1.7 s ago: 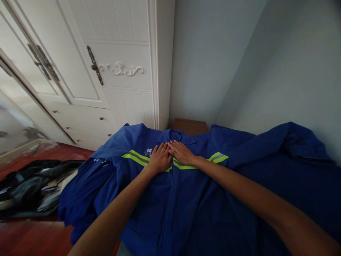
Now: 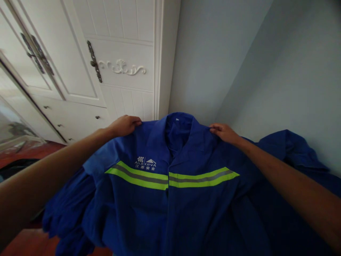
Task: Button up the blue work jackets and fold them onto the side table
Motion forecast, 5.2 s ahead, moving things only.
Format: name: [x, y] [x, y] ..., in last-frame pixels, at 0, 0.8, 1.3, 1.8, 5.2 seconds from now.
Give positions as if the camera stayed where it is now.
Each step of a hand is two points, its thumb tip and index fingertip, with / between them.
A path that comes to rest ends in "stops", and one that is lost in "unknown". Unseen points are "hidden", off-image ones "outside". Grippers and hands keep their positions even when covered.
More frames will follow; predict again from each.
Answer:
blue work jacket with reflective stripe: [168, 208] [167, 205] [168, 202] [168, 194] [177, 217]
left hand: [139, 123]/[140, 125] [156, 134]/[154, 127] [164, 130]/[159, 133] [166, 133]/[165, 128] [177, 173]/[174, 159]
right hand: [207, 130]/[205, 131] [187, 138]/[187, 131] [185, 132]/[185, 132] [173, 138]/[172, 131] outside

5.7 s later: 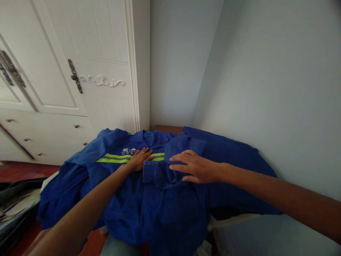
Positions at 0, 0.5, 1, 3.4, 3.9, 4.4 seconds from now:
blue work jacket with reflective stripe: [149, 189] [151, 187] [150, 184] [145, 183] [146, 184] [143, 185]
left hand: [152, 157]/[152, 152] [178, 152]/[172, 149] [168, 140]/[166, 148] unknown
right hand: [183, 179]/[170, 169] [198, 150]/[197, 138] [205, 144]/[200, 140] [192, 146]/[200, 148] [196, 147]/[199, 144] [175, 152]/[170, 149]

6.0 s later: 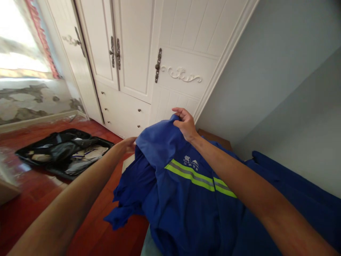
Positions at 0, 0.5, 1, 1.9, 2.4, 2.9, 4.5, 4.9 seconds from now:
blue work jacket with reflective stripe: [205, 206] [212, 212] [253, 251] [251, 255] [235, 238] [217, 216] [223, 236] [214, 229]
left hand: [145, 139]/[145, 138] [153, 95]/[150, 89] [238, 214]/[273, 214] [163, 171]/[167, 165] [169, 173]/[158, 174] [169, 174]/[161, 175] [145, 252]/[144, 241] outside
right hand: [173, 123]/[171, 111] [195, 153]/[196, 147] unknown

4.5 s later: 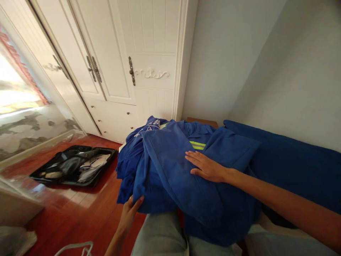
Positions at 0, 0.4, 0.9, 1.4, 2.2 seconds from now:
left hand: [143, 197]/[144, 196] [139, 214]/[140, 205] unknown
right hand: [191, 172]/[184, 159] [213, 199]/[211, 174] [211, 206]/[207, 202] [228, 233]/[218, 225] [242, 244]/[229, 238]

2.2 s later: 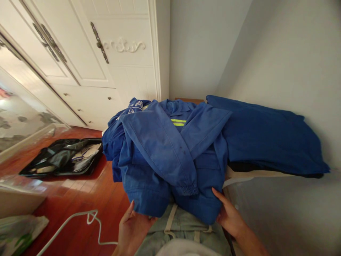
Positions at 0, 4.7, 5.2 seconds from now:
blue work jacket with reflective stripe: [174, 151] [173, 158] [173, 163]
right hand: [210, 189]/[203, 188] [258, 210]/[258, 180] [271, 220]/[252, 199]

